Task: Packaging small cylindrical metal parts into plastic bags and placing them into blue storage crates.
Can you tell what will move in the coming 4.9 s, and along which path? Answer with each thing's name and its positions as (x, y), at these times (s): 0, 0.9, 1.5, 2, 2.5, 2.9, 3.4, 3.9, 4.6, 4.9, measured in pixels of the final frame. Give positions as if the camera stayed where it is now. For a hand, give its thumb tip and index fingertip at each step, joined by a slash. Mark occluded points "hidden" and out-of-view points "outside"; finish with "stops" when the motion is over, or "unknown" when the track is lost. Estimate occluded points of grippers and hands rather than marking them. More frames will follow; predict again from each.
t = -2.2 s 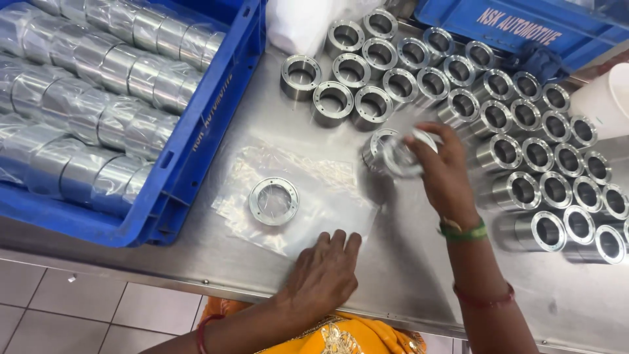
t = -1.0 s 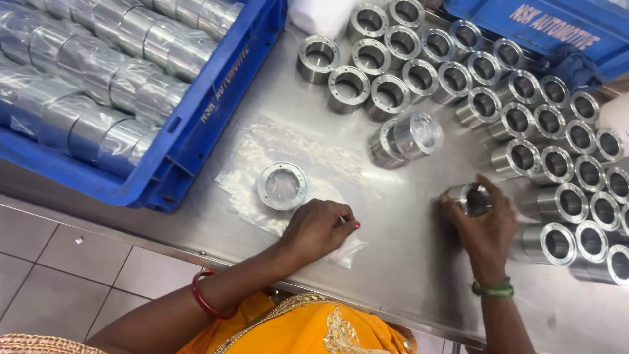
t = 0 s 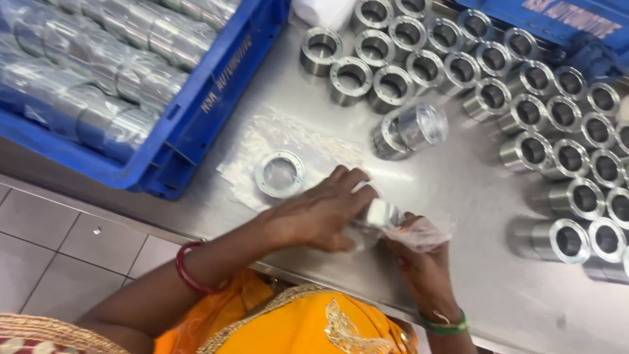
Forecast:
bagged metal ring: (422, 125) (422, 125) (409, 117) (413, 132) stops
cylindrical metal ring: (378, 215) (416, 203) (419, 199) (419, 199) (419, 199) (419, 199) (419, 199) (419, 199) (419, 199) (429, 185)
cylindrical metal ring: (527, 151) (527, 151) (527, 151) (511, 116) (464, 217) (369, 237) (428, 253) (404, 234) (442, 198) (449, 183)
clear plastic bag: hidden hidden (347, 203) (340, 227) (351, 232) (353, 225) (434, 235) (402, 252) hidden hidden
left hand: (352, 243)/(370, 200) (348, 255)/(358, 225) (345, 235)/(340, 232) (343, 233)/(331, 228) (359, 215)/(352, 215) (351, 213)/(343, 214) (430, 262)/(427, 247) (385, 241)/(396, 215) (349, 258)/(350, 238) (351, 249)/(348, 250)
right hand: (388, 245)/(391, 233) (428, 183)/(439, 175) (428, 131)/(440, 125) (488, 127)/(506, 109) (439, 219)/(474, 197) (373, 226)/(388, 217) (385, 241)/(401, 227) (405, 266)/(409, 242) (449, 195)/(467, 182) (418, 202)/(481, 161)

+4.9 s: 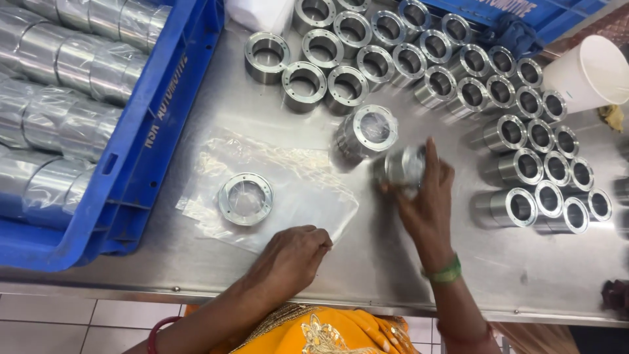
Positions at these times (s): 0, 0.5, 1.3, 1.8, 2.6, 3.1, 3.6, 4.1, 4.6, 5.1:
cylindrical metal ring: (390, 172) (396, 146) (396, 146) (396, 146) (396, 146) (396, 146) (396, 146) (396, 146) hidden hidden
cylindrical metal ring: (408, 165) (416, 132) stops
cylindrical metal ring: (511, 207) (498, 199) (329, 213) (367, 227) (411, 219) (385, 188) stops
cylindrical metal ring: hidden hidden (532, 201) (532, 201) (532, 201) (539, 198) (489, 222) (339, 234) (371, 240) (384, 232)
clear plastic bag: (324, 211) (316, 231) (325, 209) (389, 241) hidden hidden hidden hidden hidden hidden
clear plastic bag: hidden hidden hidden hidden hidden (302, 263) (309, 236) (320, 234) (396, 238) (381, 244)
left hand: (326, 248)/(323, 249) (318, 236)/(312, 222) (318, 204)/(308, 199) (349, 244)/(355, 195) (320, 269)/(320, 237) (314, 252)/(305, 247) (321, 231)/(315, 230) (321, 221)/(312, 219) (375, 255)/(382, 213) (380, 250)/(371, 204)
right hand: (382, 187)/(432, 138) (466, 188)/(485, 184) (345, 206)/(360, 189) (372, 236)/(379, 235) (382, 190)/(388, 178) (515, 181)/(548, 176) (456, 212)/(504, 207) (342, 227)/(362, 205) (377, 244)/(384, 228) (374, 260)/(379, 242)

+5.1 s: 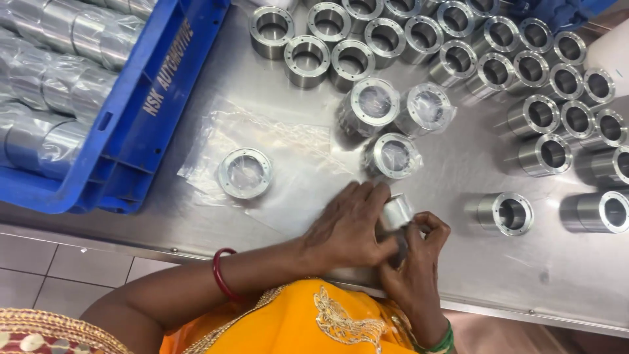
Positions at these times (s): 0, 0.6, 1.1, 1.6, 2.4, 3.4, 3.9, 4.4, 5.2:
cylindrical metal ring: (394, 213) (415, 159) (407, 153) stops
cylindrical metal ring: (504, 213) (504, 213) (485, 205) (340, 211) (363, 213) (436, 159) (442, 161) stops
cylindrical metal ring: (602, 212) (602, 212) (602, 212) (602, 212) (602, 212) (602, 212) (491, 192) (329, 218) (363, 209)
clear plastic bag: hidden (336, 191) (305, 223) (321, 215) (395, 231) hidden hidden hidden hidden
clear plastic bag: hidden hidden hidden hidden hidden (316, 189) (325, 210) (322, 214) (364, 232)
left hand: (394, 237)/(386, 189) (333, 223)/(328, 218) (315, 207)/(305, 202) (318, 197)/(314, 199) (348, 228)/(348, 200) (315, 212)/(311, 203) (332, 220)/(320, 214) (322, 200)/(313, 201) (353, 219)/(352, 193)
right hand: (389, 247)/(396, 230) (421, 149)/(430, 139) (461, 203)/(502, 185) (337, 215)/(357, 180) (375, 235)/(381, 233) (458, 141)/(456, 140) (461, 194)/(508, 173) (350, 208)/(367, 191) (369, 244)/(356, 232)

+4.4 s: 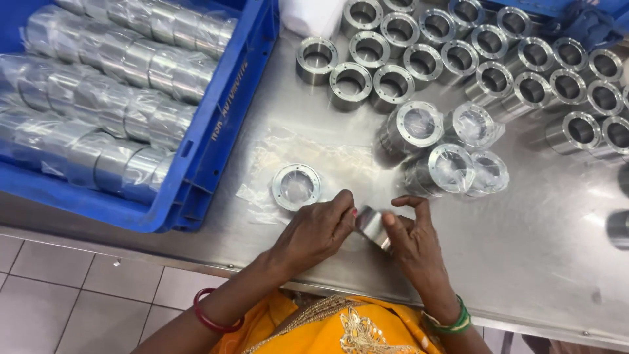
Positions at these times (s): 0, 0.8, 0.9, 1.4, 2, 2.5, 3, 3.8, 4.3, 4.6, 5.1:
cylindrical metal ring: (374, 227) (399, 219) (407, 222) (503, 201) (491, 167) stops
cylindrical metal ring: (619, 229) (619, 229) (619, 229) (619, 229) outside (555, 233) (387, 223) (351, 216) (388, 221) (417, 227) (480, 243)
clear plastic bag: (354, 224) (395, 243) (404, 235) hidden hidden hidden hidden hidden hidden hidden hidden
clear plastic bag: hidden hidden hidden hidden hidden (342, 201) (336, 222) (353, 218) (417, 244) (415, 236) hidden
left hand: (355, 210)/(345, 210) (385, 229)/(383, 204) (403, 241)/(394, 204) (359, 230)/(356, 200) (357, 224)/(343, 204) (345, 201)/(338, 200) (331, 233)/(326, 232) (356, 196)/(345, 202) (366, 247)/(379, 204) (404, 240)/(402, 207) (362, 238)/(361, 196)
right hand: (381, 219)/(396, 202) (399, 256)/(386, 243) (404, 250)/(401, 234) (499, 192)/(504, 175) (599, 187)/outside (520, 236)/(569, 237) (383, 242)/(415, 202) (355, 236)/(374, 202) (401, 240)/(407, 235) (411, 256)/(421, 239) (496, 233)/(502, 217)

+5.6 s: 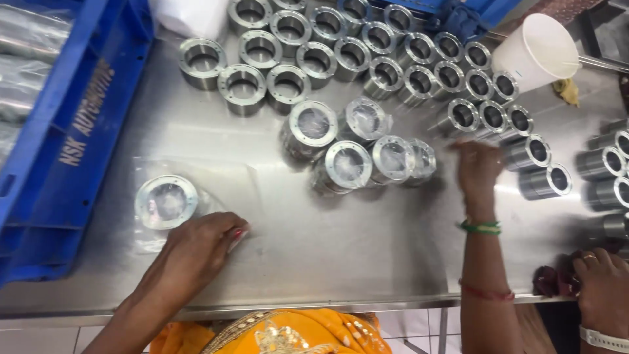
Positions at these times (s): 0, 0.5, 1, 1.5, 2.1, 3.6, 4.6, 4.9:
bagged metal ring: (166, 203) (166, 203) (166, 203) (166, 203) (166, 203) (191, 192) (297, 217) (325, 217)
cylindrical metal ring: (347, 164) (347, 164) (347, 164) (347, 164) (347, 164) (347, 164) (347, 164) (328, 153)
cylindrical metal ring: (546, 182) (509, 190) (234, 239) (243, 222) (301, 221) (394, 204) (381, 205) (424, 191)
clear plastic bag: (216, 197) (211, 183) (182, 214) (214, 225) (299, 255) hidden hidden hidden
left hand: (240, 234)/(243, 224) (253, 208)/(244, 197) (245, 221)/(238, 215) (268, 211)/(255, 207) (300, 234)/(289, 211) (208, 216)/(183, 164) (286, 255)/(309, 196) (327, 208)/(337, 162)
right hand: (461, 142)/(456, 143) (494, 186)/(527, 183) (269, 254)/(281, 204) (255, 239)/(273, 195) (315, 247)/(308, 231) (489, 143)/(492, 136) (357, 223)/(396, 181) (394, 181)/(431, 120)

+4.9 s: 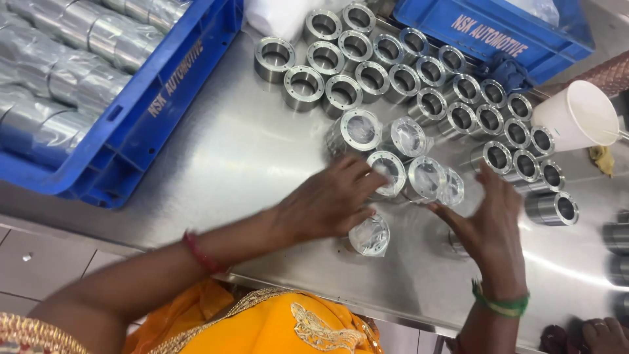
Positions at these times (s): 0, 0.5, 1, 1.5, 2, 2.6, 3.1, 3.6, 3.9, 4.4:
bagged metal ring: (359, 131) (359, 131) (359, 131) (359, 131) (359, 131) (359, 131) (359, 131) (359, 131) (359, 131) (323, 160)
cylindrical metal ring: hidden hidden hidden (377, 148) (377, 148) (377, 148) (377, 148) (377, 148) (377, 148) (359, 168)
cylindrical metal ring: (406, 137) (406, 137) (406, 137) (406, 137) (406, 137) (406, 137) (406, 137) (406, 137) (406, 137) (371, 167)
cylindrical metal ring: hidden hidden hidden (225, 189) (232, 199) outside outside outside outside outside
cylindrical metal ring: (384, 173) (403, 132) (333, 157) (241, 190) (239, 201) outside outside outside outside outside
cylindrical metal ring: hidden hidden hidden (299, 205) (247, 203) outside outside outside stops
cylindrical metal ring: (426, 178) (388, 185) (350, 192) (311, 199) (250, 206) outside outside outside stops
left hand: (368, 222)/(388, 183) (373, 182)/(410, 166) (286, 229)/(331, 194) (246, 216)/(241, 175) (229, 230)/(233, 172) outside (180, 8)/outside (179, 1)/outside (330, 105)/(348, 70) (315, 180)/(335, 139)
right hand: (431, 215)/(480, 167) (401, 184)/(421, 164) unknown

